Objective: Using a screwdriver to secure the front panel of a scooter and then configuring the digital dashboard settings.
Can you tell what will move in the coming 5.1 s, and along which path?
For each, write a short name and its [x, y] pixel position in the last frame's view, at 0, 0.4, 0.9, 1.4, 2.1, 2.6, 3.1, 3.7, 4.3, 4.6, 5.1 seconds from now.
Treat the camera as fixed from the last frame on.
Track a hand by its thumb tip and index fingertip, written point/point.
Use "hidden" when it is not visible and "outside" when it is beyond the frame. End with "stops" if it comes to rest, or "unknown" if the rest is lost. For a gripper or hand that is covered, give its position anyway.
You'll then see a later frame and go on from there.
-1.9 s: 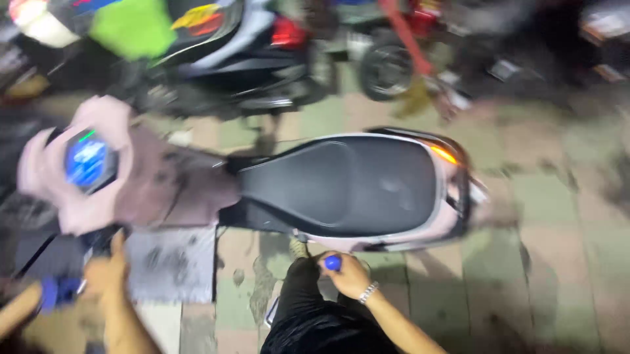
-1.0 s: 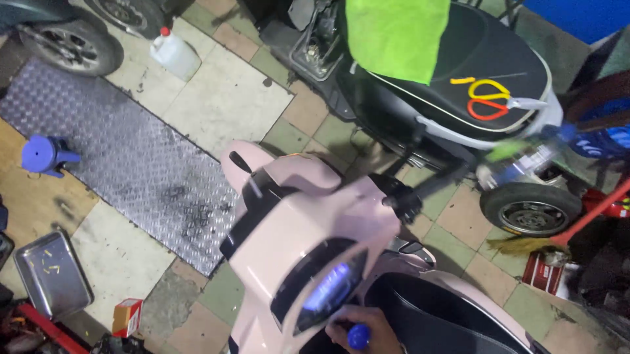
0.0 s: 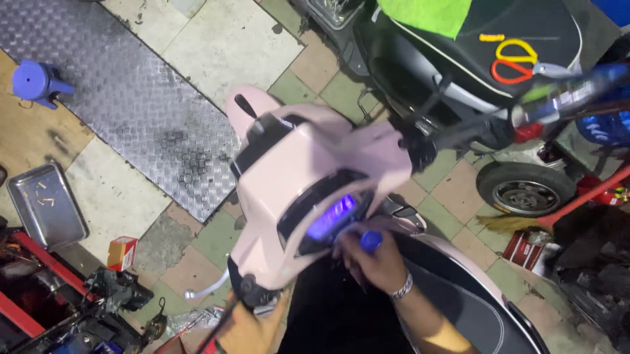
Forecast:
blue-handled screwdriver: [370, 241] [386, 284] [402, 324] [418, 301] [423, 195] [417, 195] [417, 192] [433, 184] [446, 165] [442, 161] [393, 203]
left hand: [286, 292]/[232, 292] [290, 287]/[245, 288] [285, 291]/[248, 294] [295, 296]/[249, 300] [300, 295]/[255, 301] [282, 295]/[250, 287] [285, 297]/[246, 284] [286, 297]/[246, 287] [294, 295]/[245, 288] [297, 294]/[248, 289] [292, 298]/[246, 292]
right hand: [340, 233]/[339, 254] [359, 276]/[356, 273] [377, 319]/[371, 317] [396, 298]/[400, 279] [402, 198]/[426, 162] [393, 202]/[414, 165] [395, 198]/[423, 162] [412, 177]/[416, 162] [417, 166]/[443, 148] [418, 159]/[440, 145] [376, 202]/[378, 202]

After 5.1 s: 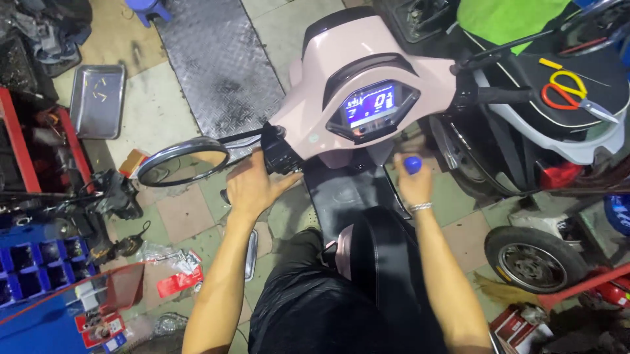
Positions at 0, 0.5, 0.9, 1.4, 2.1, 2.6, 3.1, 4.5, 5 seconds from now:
blue-handled screwdriver: [412, 165] [366, 201] [369, 215] [384, 214] [408, 262] [393, 260] [324, 269] [302, 195] [299, 199]
small metal screw: hidden hidden hidden hidden hidden hidden [302, 213] [293, 149] [290, 143]
left hand: [300, 178]/[263, 157] [291, 179]/[259, 155] [300, 181]/[261, 161] [297, 179]/[262, 153] [309, 228]/[304, 228] [320, 213]/[320, 209] [310, 207]/[310, 204] [286, 155]/[292, 150] [289, 159]/[295, 154]
right hand: [397, 159]/[398, 161] [351, 188]/[351, 191] [349, 203]/[347, 209] [369, 205]/[366, 207] [417, 257]/[413, 254] [394, 262]/[401, 266] [325, 276]/[327, 268] [302, 198]/[305, 194] [299, 205]/[304, 198]

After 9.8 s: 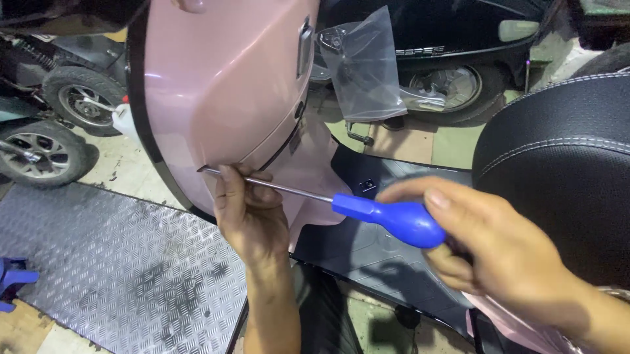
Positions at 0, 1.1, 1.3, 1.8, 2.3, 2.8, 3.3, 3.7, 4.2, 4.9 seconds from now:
blue-handled screwdriver: [352, 206] [354, 198] [352, 209] [350, 206] [346, 217] [345, 213] [441, 255] [491, 345] outside hidden
small metal screw: hidden hidden hidden hidden hidden hidden hidden hidden [390, 212] [319, 171]
left hand: [227, 170]/[238, 171] [208, 164]/[222, 166] [206, 168]/[225, 169] [201, 169]/[222, 167] [199, 174]/[219, 170] [199, 172]/[215, 169] [304, 204]/[314, 196] [380, 239]/[383, 236] [386, 214]/[390, 215] [318, 174]/[321, 180]
right hand: [420, 222]/[384, 197] [413, 198]/[386, 194] [408, 234]/[393, 209] [402, 234]/[413, 221] [398, 230]/[396, 236] [388, 268]/[399, 213] [454, 284]/[455, 251] outside/[501, 347] outside unknown

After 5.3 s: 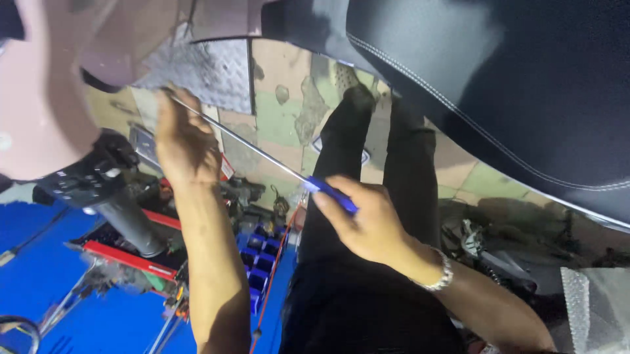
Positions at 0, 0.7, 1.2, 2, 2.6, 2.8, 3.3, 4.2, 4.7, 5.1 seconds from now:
blue-handled screwdriver: [315, 185] [236, 117] [223, 121] [238, 112] [226, 121] [226, 116] [229, 114] [223, 122] [229, 113] [230, 112]
left hand: [160, 92]/[170, 84] [111, 72]/[111, 52] [169, 98]/[178, 84] [194, 95]/[203, 84] [182, 91]/[196, 78] [177, 82]/[197, 85] [187, 86]/[201, 75] [179, 73]/[199, 86] [175, 66]/[199, 76] [167, 63]/[195, 72]
right hand: [317, 195]/[319, 191] [239, 134]/[252, 112] [231, 107]/[225, 127] [303, 101]/[279, 164] [289, 116]/[269, 140] [261, 159]/[259, 121] [284, 105]/[273, 157] [258, 150]/[253, 119] [285, 113]/[269, 123] [276, 119]/[277, 125]

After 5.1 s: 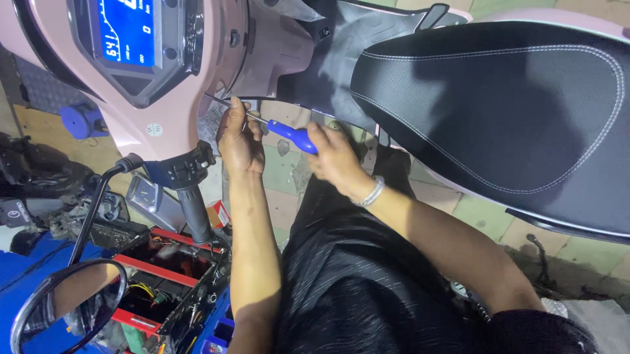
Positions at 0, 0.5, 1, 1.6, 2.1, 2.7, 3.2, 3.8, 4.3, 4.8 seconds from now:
blue-handled screwdriver: [278, 128] [278, 126] [279, 120] [373, 200] [371, 206] [326, 208] [182, 182] [171, 134] [130, 167] [121, 156]
small black plastic cover: hidden hidden hidden hidden [339, 79] [234, 130] [142, 176] [86, 14] [143, 4] [139, 6]
left hand: [233, 99]/[247, 107] [231, 97]/[244, 105] [228, 98]/[242, 101] [316, 80]/[314, 72] [343, 65]/[342, 65] [258, 193]/[255, 185] [144, 182]/[140, 175] [92, 34]/[86, 13] [146, 19]/outside [139, 14]/[138, 8]
right hand: [309, 132]/[306, 139] [305, 128]/[297, 125] [277, 124]/[280, 131] [361, 199]/[370, 199] [362, 200]/[371, 208] [318, 213]/[326, 206] [169, 181]/[184, 187] [162, 121]/[167, 141] [130, 154]/[120, 167] [120, 142]/[113, 157]

